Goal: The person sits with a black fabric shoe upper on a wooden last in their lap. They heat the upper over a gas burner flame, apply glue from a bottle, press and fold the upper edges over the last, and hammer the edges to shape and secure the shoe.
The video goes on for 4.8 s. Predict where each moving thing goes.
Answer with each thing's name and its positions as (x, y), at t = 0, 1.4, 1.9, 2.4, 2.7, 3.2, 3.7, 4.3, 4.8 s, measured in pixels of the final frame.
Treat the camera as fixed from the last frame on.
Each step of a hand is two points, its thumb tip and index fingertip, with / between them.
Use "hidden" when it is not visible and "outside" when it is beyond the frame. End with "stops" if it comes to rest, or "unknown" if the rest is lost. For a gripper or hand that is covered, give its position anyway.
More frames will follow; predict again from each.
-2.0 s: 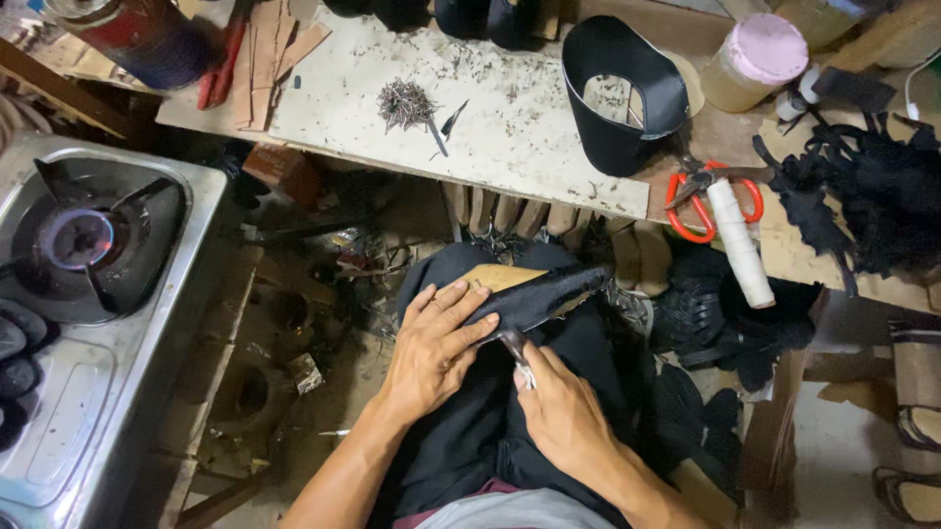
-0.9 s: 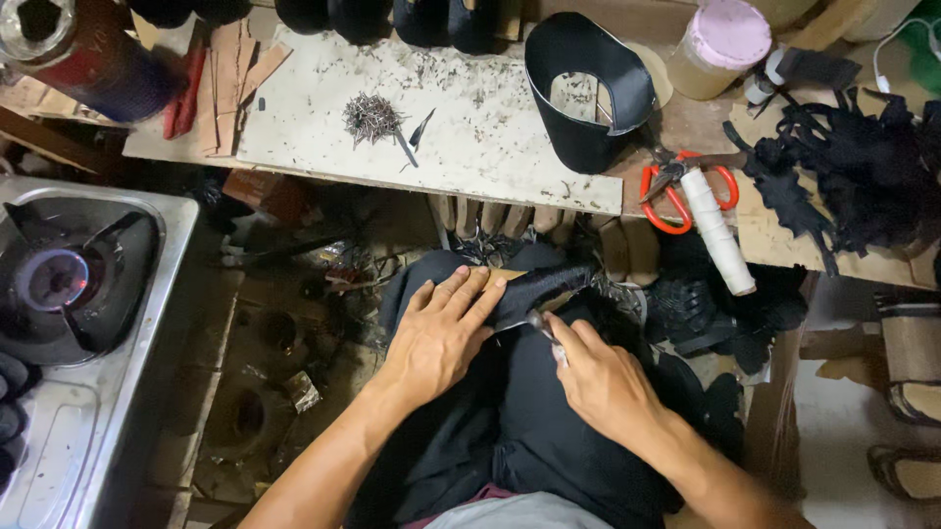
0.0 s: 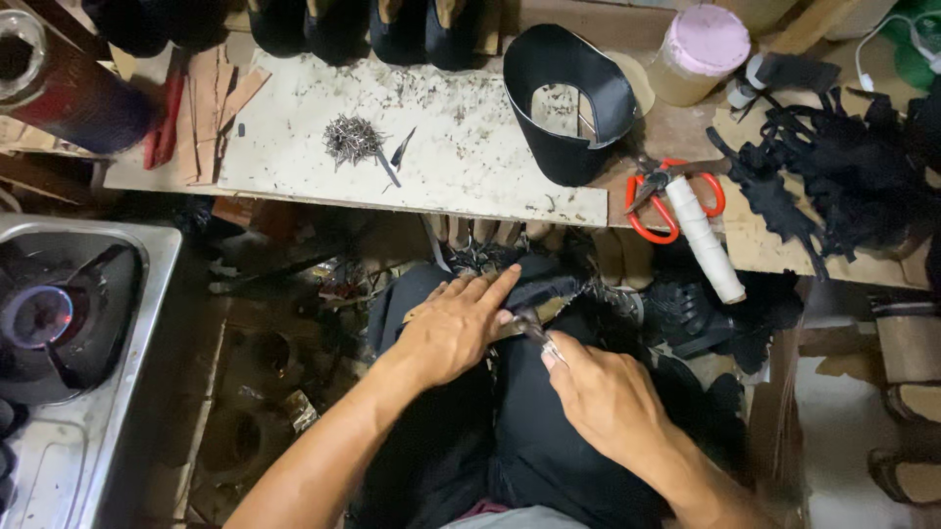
black shoe upper on wooden last: (522, 295) (480, 306) (479, 302) (493, 430) (528, 451) (527, 456) (497, 434) (455, 419) (440, 413)
metal pincers with white-wrapped handles: (544, 341) (528, 354) (503, 343) (542, 424) (540, 404) (548, 388) (532, 374) (496, 275) (411, 190)
left hand: (510, 318)/(513, 264) (409, 344)/(418, 305) (403, 338)/(416, 299) (476, 396)/(465, 323) (509, 404)/(503, 333) (518, 407)/(507, 344) (482, 379)/(484, 325) (432, 349)/(443, 317) (419, 341)/(432, 310)
right hand: (556, 367)/(555, 341) (525, 371)/(532, 358) (504, 357)/(516, 358) (549, 443)/(532, 414) (578, 433)/(548, 374) (597, 411)/(560, 354) (561, 391)/(543, 350) (511, 286)/(517, 271) (422, 209)/(429, 206)

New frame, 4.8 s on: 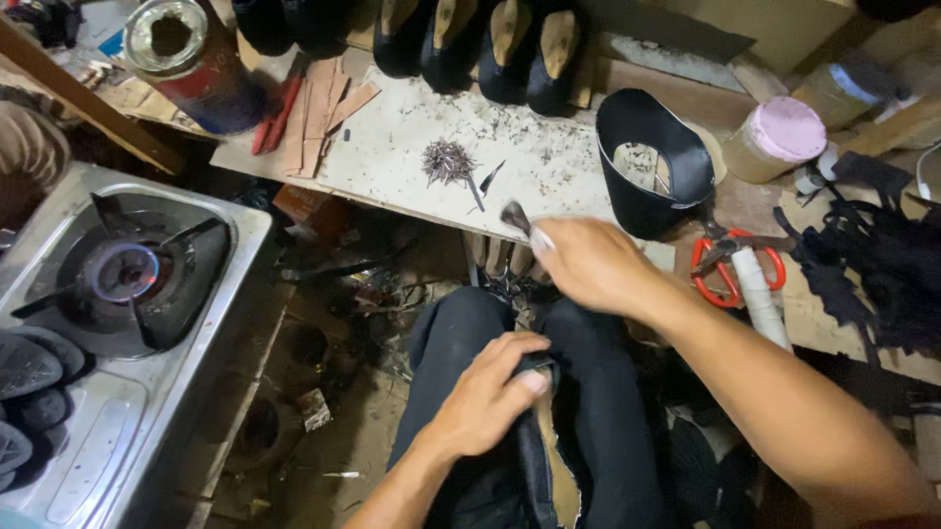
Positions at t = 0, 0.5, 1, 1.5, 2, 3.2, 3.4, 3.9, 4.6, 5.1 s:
black shoe upper on wooden last: (547, 448) (596, 485) (612, 512) (610, 515) (597, 510) (622, 505) (623, 505) (626, 505) (633, 528) (630, 528)
metal pincers with white-wrapped handles: (535, 235) (648, 460) (671, 484) (675, 490) (638, 487) (654, 459) (672, 469) (664, 466) (665, 482) (662, 488)
left hand: (536, 375)/(542, 348) (584, 381)/(599, 392) (606, 411)/(619, 425) (596, 410)/(611, 425) (574, 397)/(591, 414) (630, 451)/(648, 395) (640, 450)/(647, 394) (640, 439)/(652, 398) (642, 453)/(650, 421) (624, 454)/(647, 429)
right hand: (544, 254)/(547, 251) (647, 467)/(635, 478) (674, 509)/(684, 506) (671, 513)/(666, 512) (644, 504)/(646, 500) (677, 496)/(662, 428) (675, 493)/(663, 449) (672, 492)/(664, 424) (674, 513)/(666, 449) (660, 510)/(663, 480)

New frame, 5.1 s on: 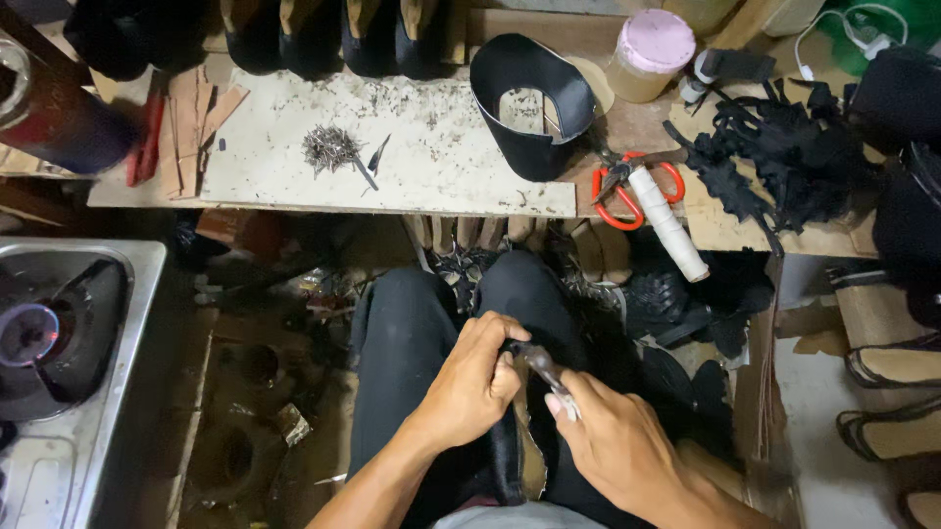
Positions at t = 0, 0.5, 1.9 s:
black shoe upper on wooden last: (518, 432) (507, 412) (438, 361)
metal pincers with white-wrapped handles: (557, 391) (636, 431) (482, 396)
left hand: (506, 366)/(524, 338) (475, 313)/(501, 322) (404, 364)/(412, 331)
right hand: (557, 410)/(559, 384) (566, 396)/(565, 377) (490, 404)/(467, 404)

